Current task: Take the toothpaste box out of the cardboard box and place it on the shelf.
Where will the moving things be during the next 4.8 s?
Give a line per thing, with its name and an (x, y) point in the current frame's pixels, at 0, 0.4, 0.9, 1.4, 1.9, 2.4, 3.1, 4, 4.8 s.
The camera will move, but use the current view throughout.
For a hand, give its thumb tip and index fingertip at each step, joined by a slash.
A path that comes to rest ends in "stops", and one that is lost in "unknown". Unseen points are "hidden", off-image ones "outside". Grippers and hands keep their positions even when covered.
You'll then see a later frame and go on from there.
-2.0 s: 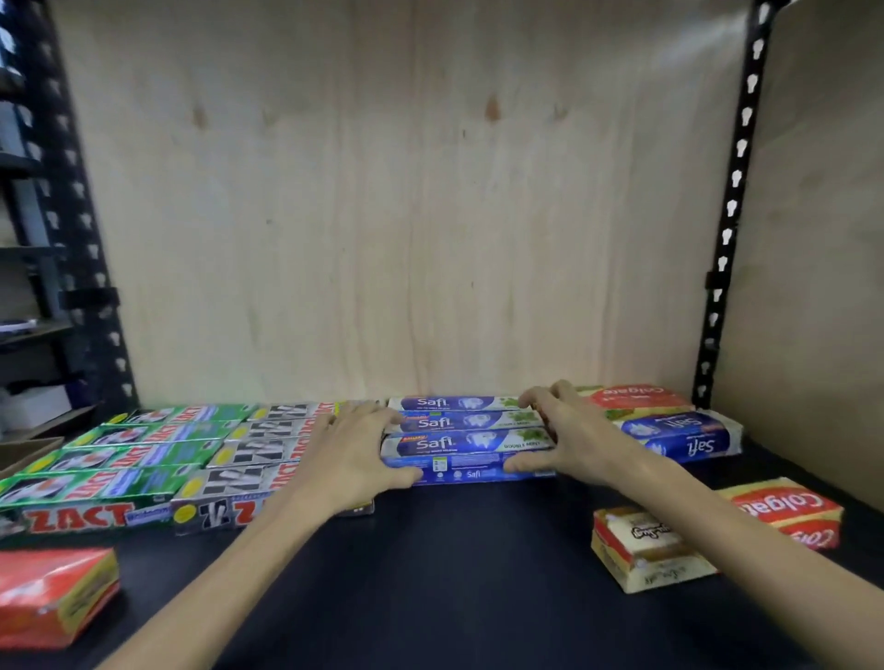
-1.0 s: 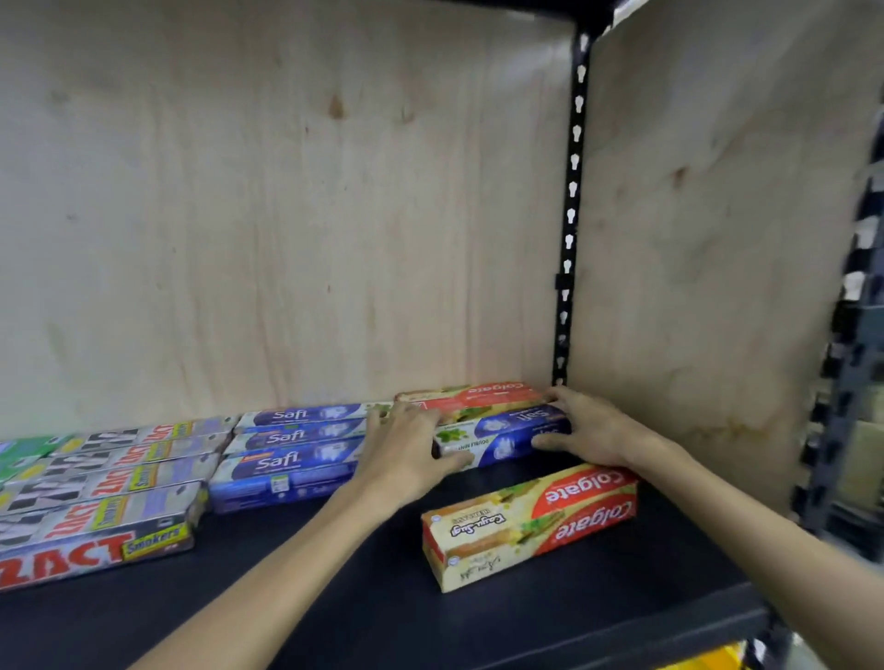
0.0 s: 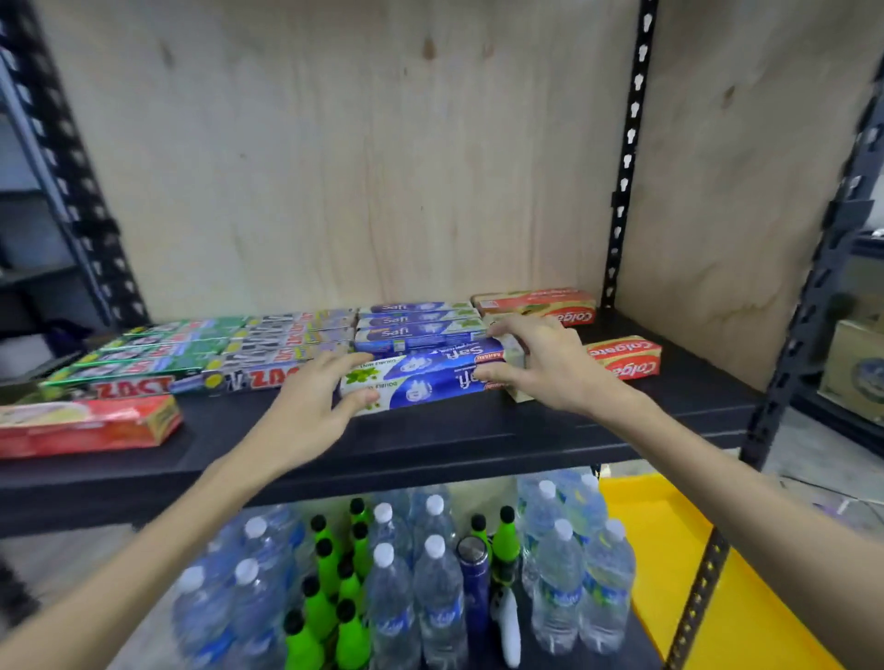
blue Safi toothpaste box: (423, 377) (397, 396) (367, 422) (407, 385) (421, 350) (432, 343) (425, 340) stops
red and cream Colgate toothpaste box: (539, 311) (539, 311) (539, 311) (539, 311) (539, 311) (539, 311) (545, 316) (567, 343) (567, 343)
left hand: (378, 393)/(371, 360) (336, 404)/(321, 371) (420, 458)/(370, 400) (371, 407)/(385, 367) (383, 362)/(372, 329) (416, 343)/(401, 319) (517, 306)/(510, 299) (493, 297)/(485, 292) (487, 284)/(486, 291)
right hand: (472, 370)/(489, 338) (434, 401)/(465, 371) (437, 455)/(389, 453) (452, 379)/(465, 343) (460, 354)/(477, 306) (531, 317)/(536, 311) (581, 288)/(588, 289) (578, 293)/(575, 279) (567, 315)/(568, 290)

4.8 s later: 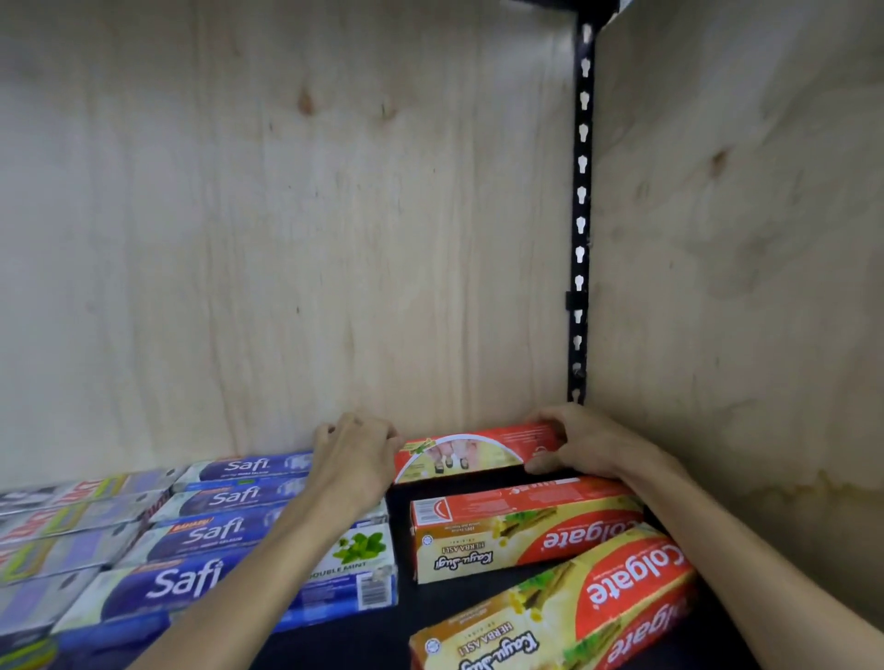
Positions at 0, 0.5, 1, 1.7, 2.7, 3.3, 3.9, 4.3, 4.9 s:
red and cream Colgate toothpaste box: (474, 453) (477, 455) (492, 411) (441, 404) (483, 459) (472, 451) (460, 453) (461, 445) (461, 445)
red and cream Colgate toothpaste box: (525, 526) (525, 526) (525, 526) (525, 526) (525, 526) (525, 526) (525, 526) (516, 516) (501, 484)
left hand: (399, 423)/(400, 431) (413, 436)/(408, 435) (522, 443)/(498, 395) (429, 421)/(411, 362) (422, 451)/(407, 437) (414, 441)/(398, 422) (420, 451)/(412, 436) (470, 528)/(458, 489) (447, 461)/(437, 434)
right hand: (522, 470)/(520, 425) (519, 438)/(535, 427) (482, 382)/(498, 378) (495, 454)/(469, 392) (529, 444)/(515, 425) (522, 423)/(539, 434) (513, 436)/(525, 406) (508, 444)/(507, 439) (546, 502)/(533, 443)

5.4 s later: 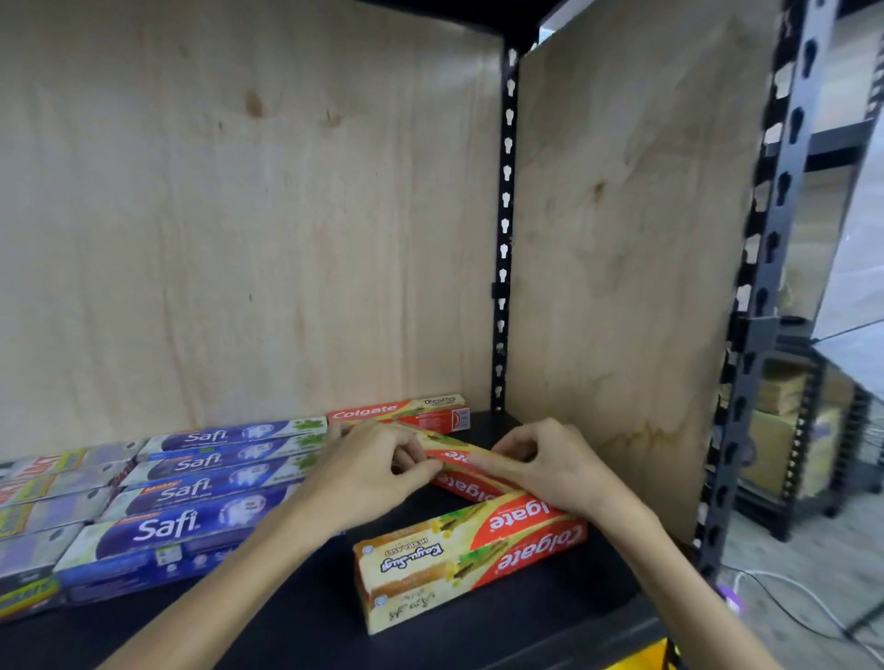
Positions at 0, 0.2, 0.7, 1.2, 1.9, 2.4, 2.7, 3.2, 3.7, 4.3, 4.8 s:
red and cream Colgate toothpaste box: (453, 467) (445, 468) (425, 463) (418, 442) (411, 435) (411, 425) stops
red and cream Colgate toothpaste box: (472, 555) (472, 555) (472, 555) (472, 555) (472, 555) (499, 578) (524, 609) (470, 559) (427, 453) (428, 448) (431, 445)
left hand: (448, 455)/(428, 457) (470, 464)/(427, 472) (455, 496)/(414, 465) (373, 443)/(353, 417) (381, 430)/(368, 412) (431, 580)/(424, 543) (470, 628)/(449, 601) (447, 606)/(421, 528) (392, 467)/(377, 421) (418, 470)/(402, 422) (196, 645)/(152, 540)
right hand: (472, 456)/(487, 448) (485, 454)/(477, 457) (481, 477)/(444, 481) (462, 431)/(463, 403) (464, 415)/(462, 389) (566, 531)/(551, 499) outside/(588, 567) (531, 569)/(533, 494) (469, 464)/(489, 414) (460, 458)/(489, 403) (238, 638)/(303, 506)

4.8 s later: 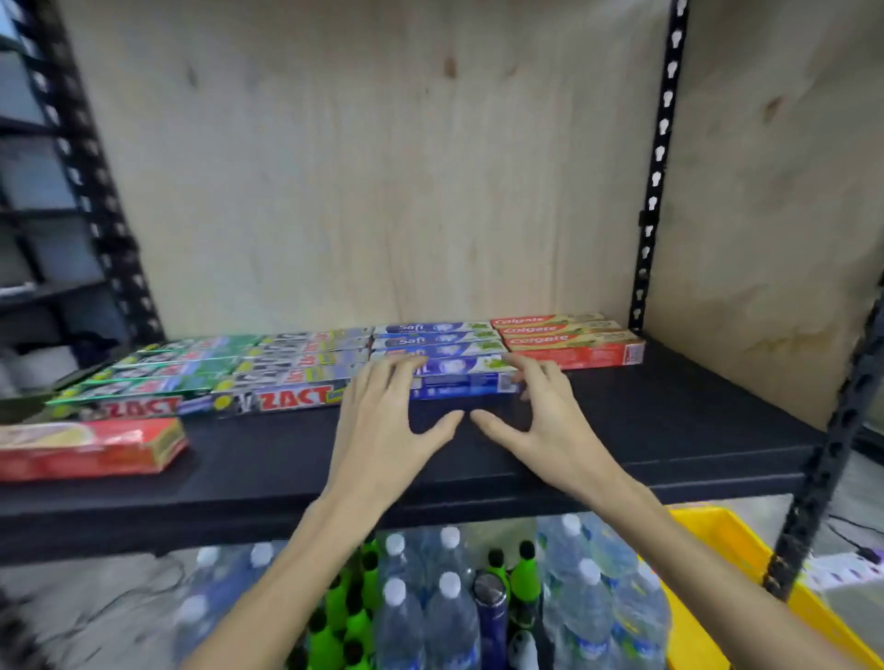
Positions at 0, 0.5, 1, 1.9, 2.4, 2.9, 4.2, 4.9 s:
red and cream Colgate toothpaste box: (83, 448) (83, 448) (157, 449) (393, 414) (385, 423) (385, 432) (405, 445) (616, 384)
left hand: (458, 412)/(427, 359) (80, 443)/(9, 401) (102, 466)/(96, 429) (309, 419)/(323, 410) (307, 417)/(315, 420) (299, 401)/(318, 416) (338, 478)/(357, 420) (579, 396)/(565, 358)
right hand: (476, 416)/(503, 357) (124, 477)/(179, 396) (201, 453)/(215, 414) (472, 394)/(475, 422) (467, 417)/(467, 388) (466, 393)/(457, 407) (451, 456)/(463, 399) (655, 391)/(648, 347)

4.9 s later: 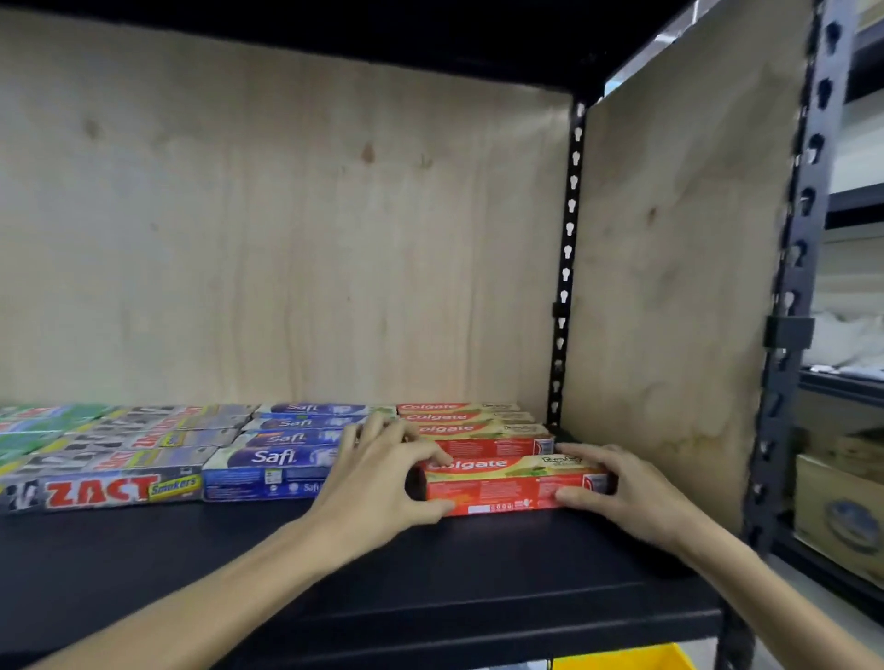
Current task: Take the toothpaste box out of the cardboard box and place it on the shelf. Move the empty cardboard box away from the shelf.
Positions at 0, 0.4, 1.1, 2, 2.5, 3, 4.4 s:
red and cream Colgate toothpaste box: (511, 485) (488, 462) (485, 458) (485, 466) (485, 466) (485, 466) hidden
left hand: (464, 499)/(455, 451) (434, 477)/(424, 428) (431, 482)/(417, 428) (386, 551)/(346, 450) outside outside outside
right hand: (555, 496)/(552, 443) (525, 477)/(543, 412) (520, 469)/(550, 407) (470, 593)/(516, 482) outside outside outside

